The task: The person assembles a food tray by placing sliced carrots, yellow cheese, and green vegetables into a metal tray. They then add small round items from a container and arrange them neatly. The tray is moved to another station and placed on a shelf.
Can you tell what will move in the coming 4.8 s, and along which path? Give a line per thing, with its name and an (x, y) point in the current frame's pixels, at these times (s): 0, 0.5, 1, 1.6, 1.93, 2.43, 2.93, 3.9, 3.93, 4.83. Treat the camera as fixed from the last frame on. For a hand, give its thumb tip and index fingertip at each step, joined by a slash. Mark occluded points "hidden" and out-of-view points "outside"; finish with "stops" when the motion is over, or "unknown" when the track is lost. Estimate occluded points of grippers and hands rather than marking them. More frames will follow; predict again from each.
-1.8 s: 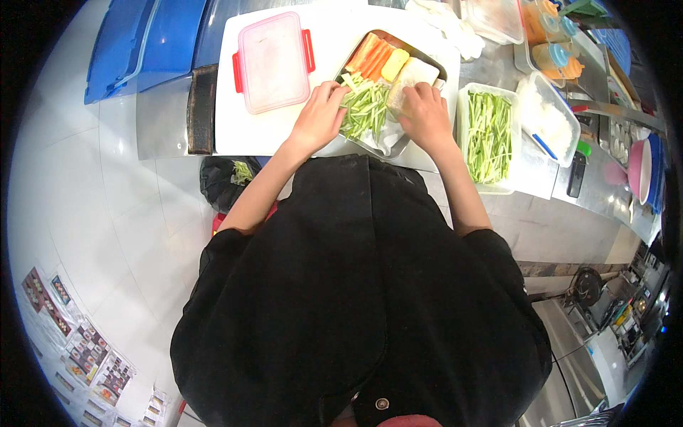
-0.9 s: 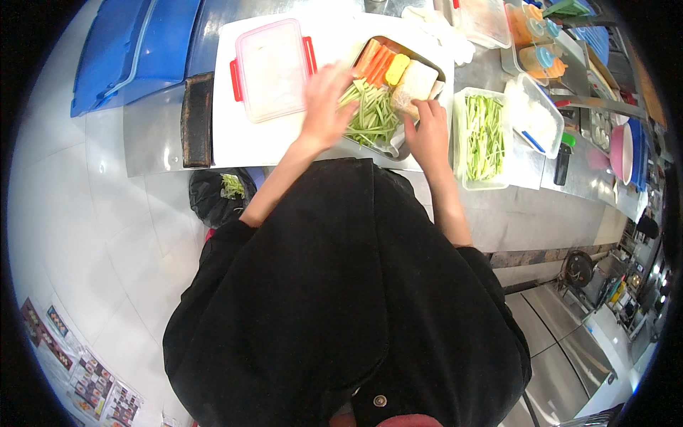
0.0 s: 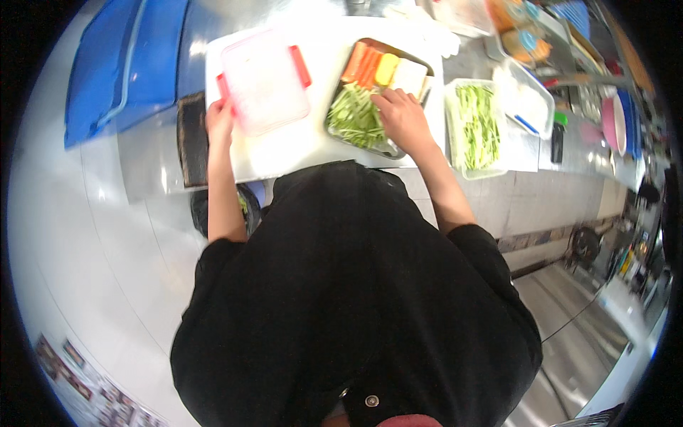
pink lid with red clips: (265, 81) (387, 76) (470, 127) (470, 130) (472, 131) (476, 165) (458, 197) (237, 145) (236, 145) (295, 155)
clear plastic container of cucumber strips: (476, 127) (476, 127) (475, 130) (473, 134) (472, 137) (468, 160) (451, 192) (265, 147) (265, 148) hidden
left hand: (229, 96)/(228, 100) (332, 79)/(332, 70) (456, 141)/(451, 139) (446, 138)/(434, 133) (452, 141)/(442, 143) (457, 165)/(445, 164) (454, 191)/(444, 157) (204, 156)/(223, 145) (200, 158)/(220, 146) (260, 167)/(273, 154)
right hand: (384, 112)/(380, 104) (459, 133)/(450, 130) (502, 133)/(501, 141) (502, 136)/(495, 143) (503, 136)/(489, 150) (493, 180)/(483, 174) (466, 221)/(460, 206) (351, 179)/(364, 171) (351, 175)/(364, 165) (371, 164)/(376, 157)

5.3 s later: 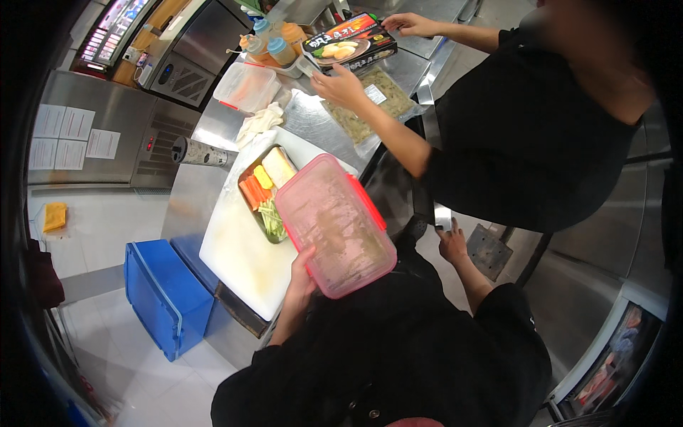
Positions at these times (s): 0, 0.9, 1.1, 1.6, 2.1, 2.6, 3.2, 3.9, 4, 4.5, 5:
pink lid with red clips: (335, 225) (359, 219) (364, 227) (389, 221) (387, 182) (407, 191) hidden hidden hidden hidden hidden
clear plastic container of cucumber strips: hidden hidden hidden (393, 229) (394, 193) (407, 193) hidden hidden hidden hidden hidden
stainless steel fridge door: (432, 160) (431, 183) (432, 171) (435, 170) (468, 156) (468, 156) (468, 156) (468, 156) (468, 156) (461, 143) (455, 164)
left hand: (310, 246)/(322, 237) (333, 226)/(344, 219) (342, 229)/(352, 226) (372, 217)/(378, 219) (379, 185)/(382, 188) (399, 213)/(388, 206) (362, 214)/(367, 194) (365, 198)/(367, 176) (368, 200)/(365, 173) (373, 200)/(364, 170) (292, 199)/(280, 192)
right hand: (440, 238)/(434, 227) (419, 226)/(432, 223) (408, 229)/(429, 226) (420, 225)/(421, 224) (435, 225)/(430, 225) (422, 214)/(423, 206) (423, 182)/(420, 181) (426, 184)/(424, 186) (424, 193)/(422, 195) (454, 182)/(459, 169) (465, 185)/(470, 196)

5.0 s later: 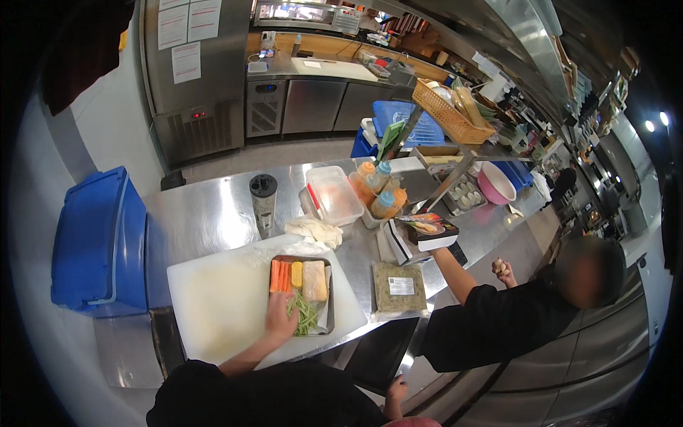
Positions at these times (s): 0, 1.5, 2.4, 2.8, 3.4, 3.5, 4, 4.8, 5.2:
left hand: (297, 310)/(292, 298) (237, 258)/(226, 249) (238, 260)/(227, 249) (237, 259)/(226, 248) (235, 258)/(224, 247) (234, 258)/(223, 246) (235, 270)/(226, 255) (233, 268)/(225, 254) (258, 261)/(250, 248)
right hand: (402, 374)/(398, 384) (355, 315)/(364, 313) (352, 327)/(362, 324) (337, 339)/(348, 338) (337, 332)/(346, 335) (334, 335)/(341, 339) (304, 338)/(304, 344) (314, 334)/(308, 342) (314, 335)/(308, 343)

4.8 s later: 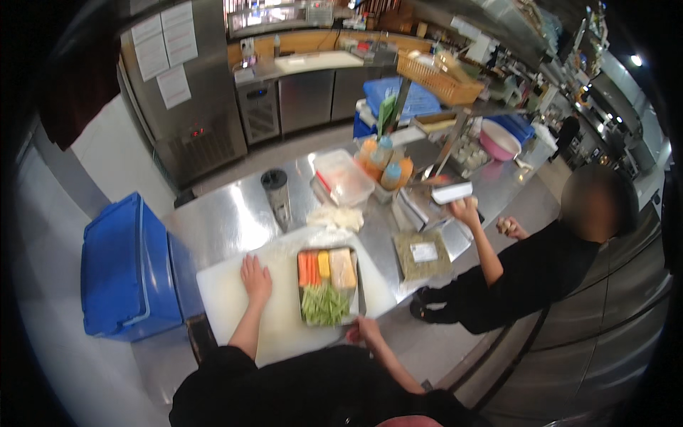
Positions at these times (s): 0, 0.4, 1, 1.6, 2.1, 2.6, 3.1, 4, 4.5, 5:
metal tray of sliced ingredients: (328, 286) (328, 287) (327, 286) (335, 300) (365, 329) (373, 345) (362, 349) (377, 346) (371, 343) (377, 328)
clear plastic wrap: (286, 247) (286, 247) (288, 245) (276, 283) (303, 295) (323, 390) outside hidden hidden hidden
left hand: (265, 269)/(254, 257) (288, 256)/(278, 246) (286, 240)/(283, 240) (268, 288)/(261, 287) (277, 301)/(278, 291) (314, 394)/(308, 391) outside (295, 363)/(294, 361) (302, 332)/(300, 335) (320, 303)/(317, 298)
right hand: (356, 318)/(351, 327) (356, 319)/(352, 329) (356, 318)/(349, 329) (359, 333)/(353, 336) (392, 350)/(391, 353) (408, 346)/(405, 347) (401, 354)/(401, 359) (383, 379)/(379, 383) (364, 378)/(361, 378) (360, 361)/(357, 359)

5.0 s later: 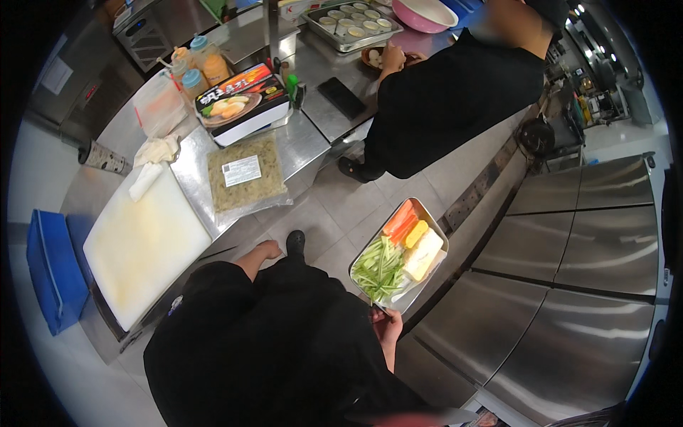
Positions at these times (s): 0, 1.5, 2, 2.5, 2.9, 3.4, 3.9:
metal tray of sliced ingredients: (398, 255) (507, 184) (489, 131) (433, 101) (416, 92) stops
left hand: (281, 252)/(274, 248) (382, 218)/(379, 224) (414, 202)/(409, 207) (421, 207)/(415, 213) (431, 206)/(428, 211) (409, 193)/(405, 199) (411, 197)/(410, 203)
right hand: (388, 308)/(382, 307) (506, 224)/(502, 225) (499, 166)/(498, 167) (444, 117)/(442, 121) (420, 87)/(423, 98) (415, 84)/(418, 95) (413, 85)/(416, 95)

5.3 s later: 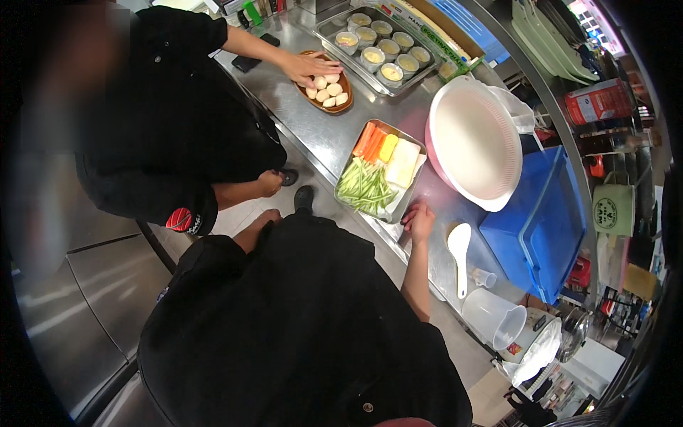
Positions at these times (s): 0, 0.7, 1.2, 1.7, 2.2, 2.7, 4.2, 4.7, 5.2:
left hand: (280, 220)/(277, 220) (278, 209)/(277, 204) (283, 218)/(280, 215) (290, 218)/(285, 214) (295, 217)/(290, 213) stops

